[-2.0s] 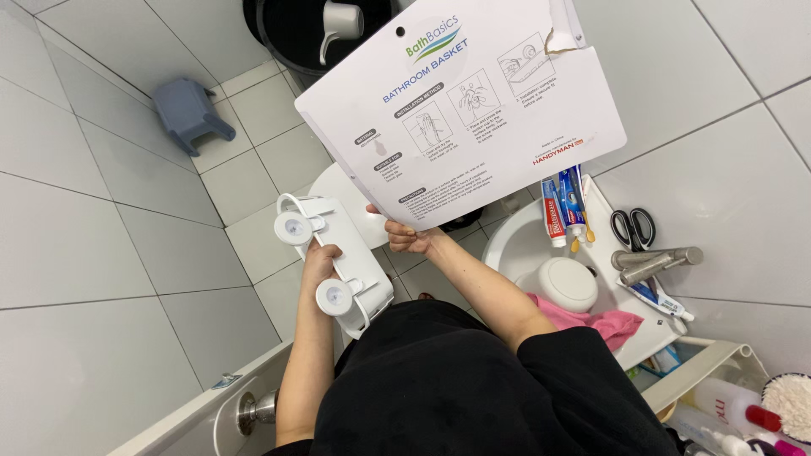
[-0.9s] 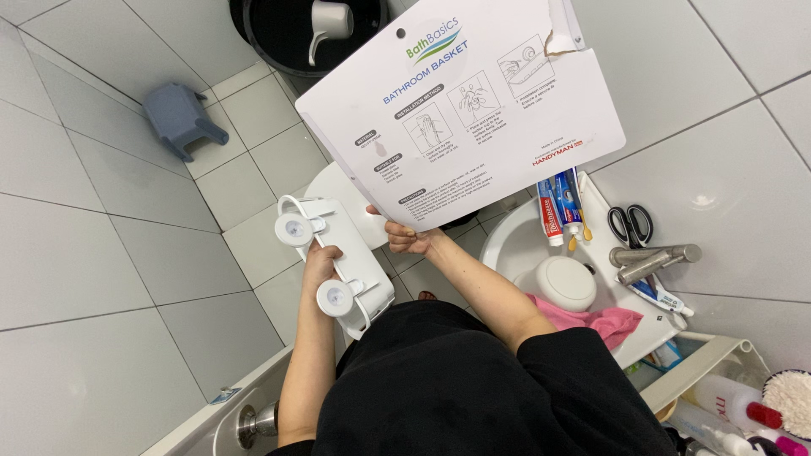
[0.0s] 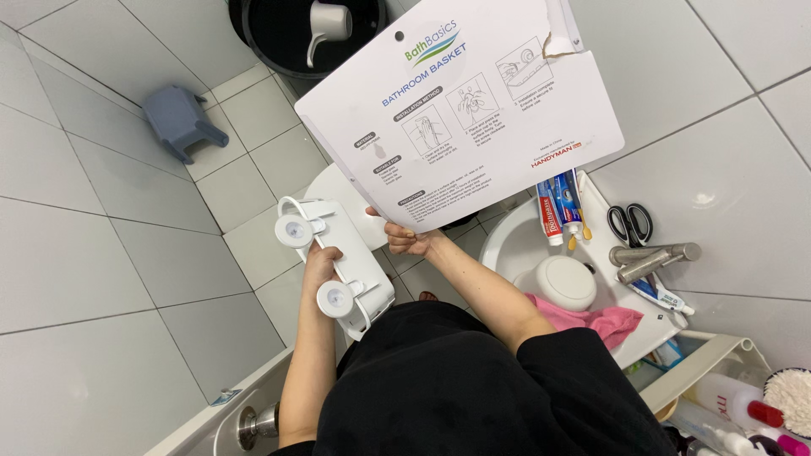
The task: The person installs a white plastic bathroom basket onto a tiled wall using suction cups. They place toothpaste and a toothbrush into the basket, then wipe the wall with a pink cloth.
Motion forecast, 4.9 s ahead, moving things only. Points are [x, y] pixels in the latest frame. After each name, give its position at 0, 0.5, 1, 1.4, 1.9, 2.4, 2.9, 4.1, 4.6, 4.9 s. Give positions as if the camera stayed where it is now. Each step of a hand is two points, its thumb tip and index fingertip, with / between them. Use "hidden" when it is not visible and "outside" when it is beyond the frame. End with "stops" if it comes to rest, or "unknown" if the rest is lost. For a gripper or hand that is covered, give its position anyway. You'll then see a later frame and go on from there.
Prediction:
white plastic suction-cup basket: [343, 265] [343, 264] [344, 264] [345, 266] [345, 265] [345, 264] [349, 267] [350, 266] [346, 257] [352, 230]
BathBasics card and clear plastic packaging: [457, 110] [460, 111] [458, 111] [454, 109] [452, 106] [451, 106] [453, 108] [424, 109] [351, 110] [366, 103]
left hand: [339, 257]/[329, 222] [340, 254]/[330, 221] [341, 255]/[331, 223] [341, 257]/[332, 225] [341, 256]/[330, 222] [342, 256]/[329, 220] [345, 259]/[332, 225] [346, 256]/[335, 226] [342, 250]/[335, 223] [346, 225]/[340, 202]
right hand: [392, 202]/[369, 213] [393, 200]/[370, 213] [394, 202]/[370, 213] [393, 203]/[369, 215] [391, 200]/[368, 213] [392, 201]/[368, 213] [391, 203]/[369, 214] [394, 196]/[383, 213] [408, 183]/[404, 178] [395, 154]/[396, 148]

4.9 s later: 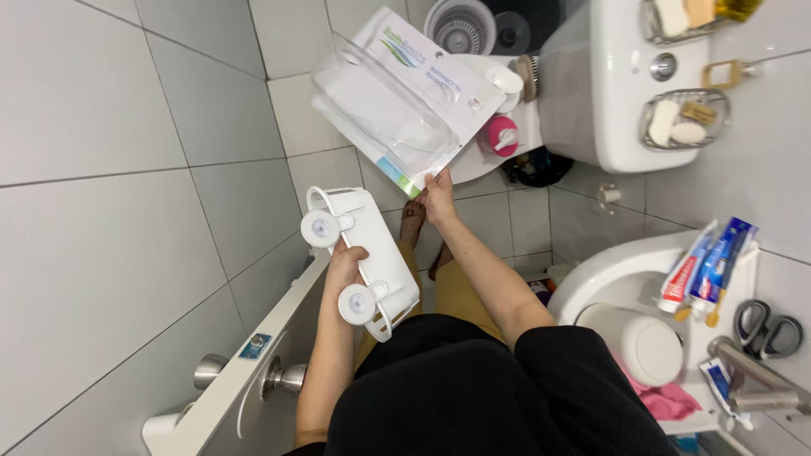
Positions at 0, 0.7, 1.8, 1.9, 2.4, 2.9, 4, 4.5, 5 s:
white plastic suction-cup basket: [369, 260] [387, 236] [462, 252] [477, 264] [583, 318] [649, 352] [800, 399] outside outside
BathBasics card and clear plastic packaging: [405, 101] [462, 88] [642, 449] stops
left hand: [365, 255]/[358, 221] [382, 233]/[382, 209] [477, 255]/[481, 231] [476, 282]/[484, 249] [573, 330]/[604, 285] [650, 357]/[687, 306] [731, 347]/outside [788, 313]/outside [776, 310]/[798, 232]
right hand: [428, 171]/[428, 164] [441, 165]/[449, 157] [403, 220]/[419, 204] [452, 208]/[464, 202] [702, 412]/[702, 397] outside outside outside outside

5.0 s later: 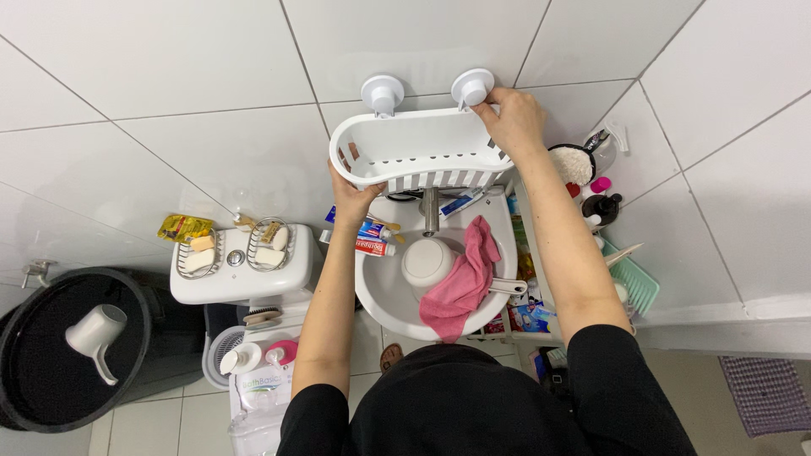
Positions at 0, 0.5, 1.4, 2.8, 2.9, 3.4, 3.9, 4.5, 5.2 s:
right hand: [472, 105]/[484, 103] [475, 103]/[489, 100] [474, 102]/[496, 103] [475, 102]/[505, 106] [474, 104]/[505, 104] [466, 104]/[479, 85] [468, 101]/[482, 80] [491, 95]/[489, 81] [475, 99]/[485, 81]

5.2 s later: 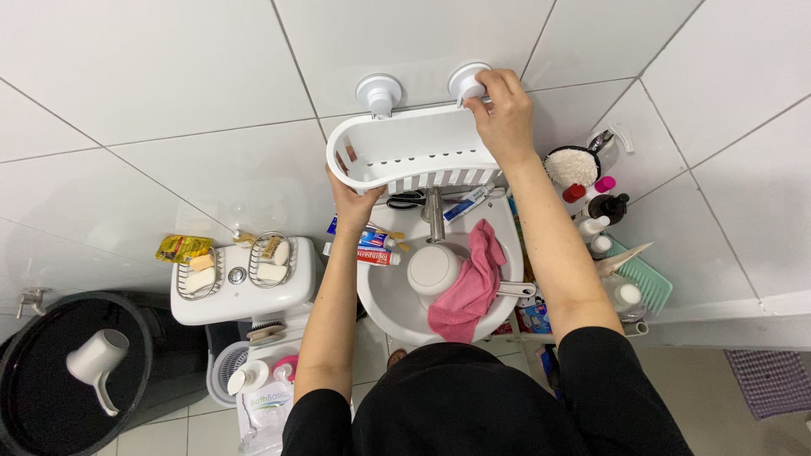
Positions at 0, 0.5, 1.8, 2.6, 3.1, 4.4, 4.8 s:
left hand: [389, 182]/[346, 151] [355, 183]/[319, 142] [388, 106]/[385, 91] [388, 108]/[393, 95] [386, 115]/[398, 90] [383, 110]/[403, 96] [386, 108]/[400, 92]

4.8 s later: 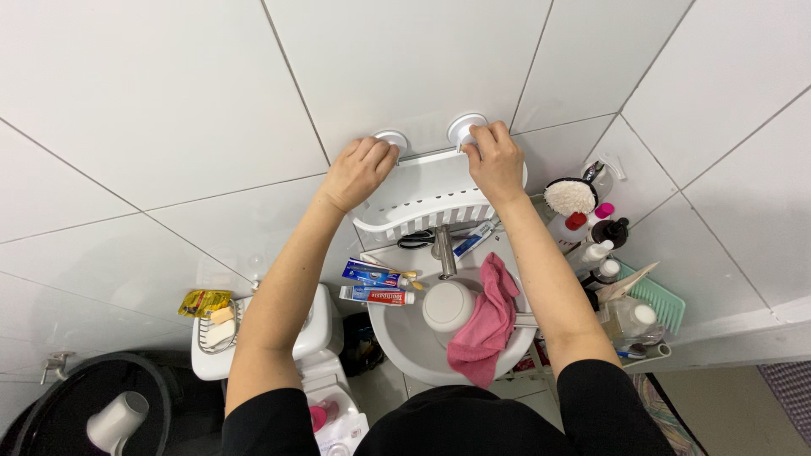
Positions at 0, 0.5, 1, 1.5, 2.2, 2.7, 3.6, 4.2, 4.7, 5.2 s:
left hand: [383, 163]/[394, 148] [386, 163]/[395, 146] [387, 163]/[395, 154] [385, 160]/[397, 147] [385, 158]/[391, 152] [457, 133]/[478, 116] [477, 121]/[492, 109] [475, 118]/[489, 110] [474, 116]/[490, 106] [471, 126]/[488, 115]
right hand: [467, 145]/[472, 133] [467, 144]/[473, 131] [468, 147]/[473, 134] [466, 145]/[473, 132] [466, 143]/[476, 131] [473, 135]/[483, 127] [471, 135]/[492, 130] [464, 129]/[491, 127] [467, 123]/[486, 132] [466, 132]/[491, 132]

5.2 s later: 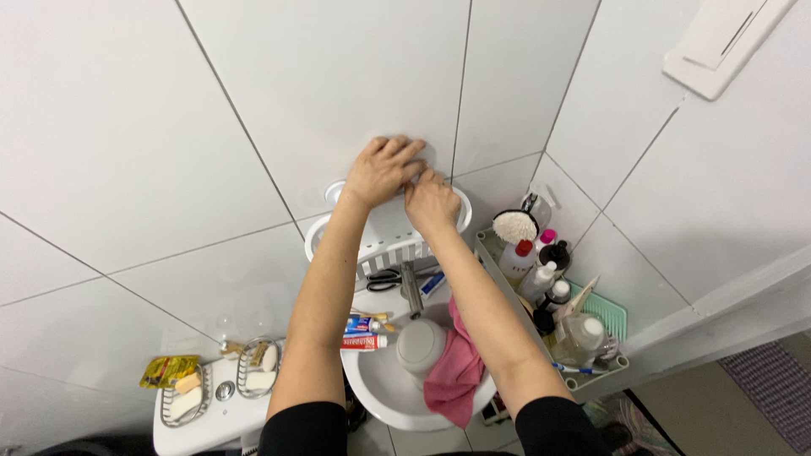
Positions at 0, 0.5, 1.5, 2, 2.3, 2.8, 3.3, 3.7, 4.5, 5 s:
right hand: [406, 182]/[428, 180] [408, 181]/[428, 183] [410, 186]/[433, 183] [412, 184]/[432, 185] [412, 183]/[432, 185] [411, 183]/[432, 185] [411, 185]/[432, 185] [412, 186]/[433, 187] [414, 187]/[435, 190] [414, 199]/[437, 194]

